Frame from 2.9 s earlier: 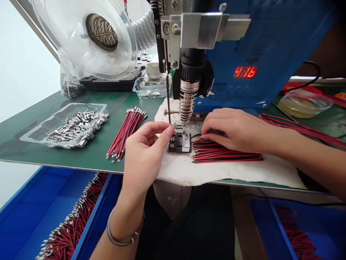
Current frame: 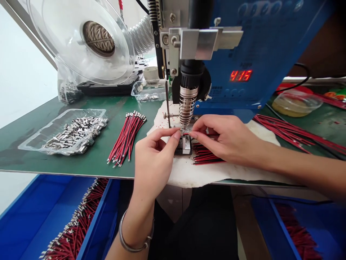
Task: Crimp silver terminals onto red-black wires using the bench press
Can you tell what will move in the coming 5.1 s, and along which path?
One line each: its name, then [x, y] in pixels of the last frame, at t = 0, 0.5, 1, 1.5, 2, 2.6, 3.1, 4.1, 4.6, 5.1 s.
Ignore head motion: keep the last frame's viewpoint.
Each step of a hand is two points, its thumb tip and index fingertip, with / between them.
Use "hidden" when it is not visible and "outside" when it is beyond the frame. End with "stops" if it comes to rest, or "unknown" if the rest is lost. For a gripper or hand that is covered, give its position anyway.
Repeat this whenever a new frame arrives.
left hand: [182, 134]/[180, 133] [182, 134]/[181, 133] [181, 134]/[180, 133] [181, 134]/[180, 133] [181, 135]/[179, 133] [181, 134]/[180, 136] [182, 134]/[179, 137] [176, 128]/[176, 142] [176, 128]/[176, 143] [174, 150]/[172, 145]
right hand: [192, 135]/[194, 136] [192, 135]/[194, 137] [192, 136]/[194, 137] [192, 135]/[193, 137] [192, 136]/[194, 137] [195, 136]/[194, 138] [198, 135]/[191, 138] [198, 135]/[192, 138] [200, 136]/[192, 138] [199, 138]/[193, 139]

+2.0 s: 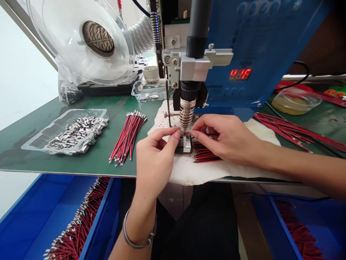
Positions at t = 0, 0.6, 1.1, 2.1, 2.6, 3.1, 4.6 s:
left hand: [182, 133]/[180, 132] [182, 132]/[180, 134] [183, 132]/[180, 135] [177, 127]/[176, 140] [177, 127]/[177, 141] [175, 148]/[173, 144] [90, 128]/[80, 133]
right hand: [192, 134]/[194, 136] [196, 134]/[194, 137] [198, 133]/[192, 136] [199, 133]/[193, 137] [200, 134]/[193, 137] [200, 137]/[194, 137] [210, 149]/[208, 150]

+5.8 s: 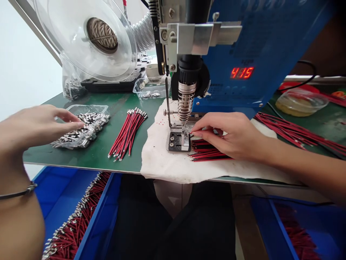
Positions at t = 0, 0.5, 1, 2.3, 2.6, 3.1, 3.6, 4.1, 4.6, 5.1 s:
small silver terminal: [85, 124] [159, 121] [180, 130] [181, 129] [181, 130] stops
left hand: [92, 120]/[79, 127] [158, 123]/[161, 121] [179, 130]/[176, 130] [180, 130]/[178, 131] [180, 130]/[178, 132] [180, 130]/[178, 130] [180, 130]/[178, 131] [180, 130]/[178, 131] [181, 130]/[179, 131] [182, 132]/[178, 134]
right hand: [198, 132]/[194, 134] [194, 131]/[192, 134] [194, 132]/[191, 134] [192, 132]/[192, 134] [191, 132]/[193, 135] [192, 132]/[192, 135] [192, 131]/[192, 135] [193, 132]/[192, 134] [193, 131]/[192, 133] [196, 133]/[191, 135]

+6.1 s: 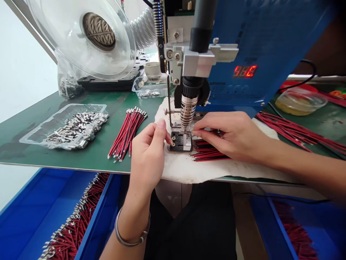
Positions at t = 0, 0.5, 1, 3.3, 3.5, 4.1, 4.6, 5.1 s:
red-black wire: hidden hidden hidden [200, 134] [198, 134] [190, 132] stops
left hand: [165, 121]/[168, 144] [167, 122]/[169, 145] [153, 122]/[169, 148] unknown
right hand: [197, 133]/[193, 136] [198, 132]/[194, 137] [199, 133]/[195, 136] [210, 142]/[210, 150] [208, 137]/[204, 140] [199, 134]/[192, 135] [196, 132]/[195, 135] [195, 132]/[195, 135]

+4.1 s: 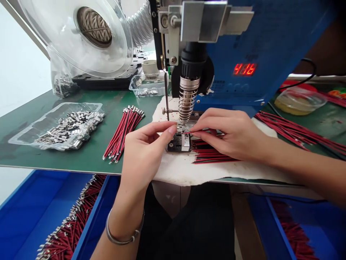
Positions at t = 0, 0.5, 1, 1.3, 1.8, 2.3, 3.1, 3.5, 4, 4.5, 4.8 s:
small silver terminal: [178, 128] [181, 129] [181, 129] [181, 129] [181, 130] [180, 130] [180, 130] [181, 131] stops
left hand: [178, 128]/[176, 126] [181, 130]/[179, 127] [181, 130]/[178, 128] [181, 130]/[179, 128] [180, 131]/[179, 127] [181, 132]/[179, 127] [181, 131]/[180, 127] [181, 131]/[178, 130] [181, 131]/[178, 133] [173, 123]/[171, 148] [173, 123]/[170, 149]

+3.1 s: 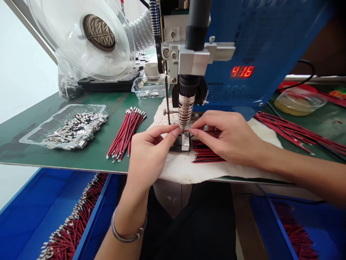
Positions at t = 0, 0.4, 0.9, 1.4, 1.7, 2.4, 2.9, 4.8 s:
left hand: [181, 130]/[180, 127] [181, 131]/[178, 130] [181, 131]/[178, 133] [173, 123]/[171, 147] [173, 124]/[171, 148] [173, 125]/[169, 149] [167, 133]/[169, 155] [86, 120]/[79, 126]
right hand: [192, 132]/[192, 135] [193, 133]/[191, 133] [196, 132]/[193, 136] [196, 133]/[192, 137] [196, 133]/[191, 137] [196, 134]/[193, 137] [200, 134]/[197, 137] [203, 135]/[201, 138]

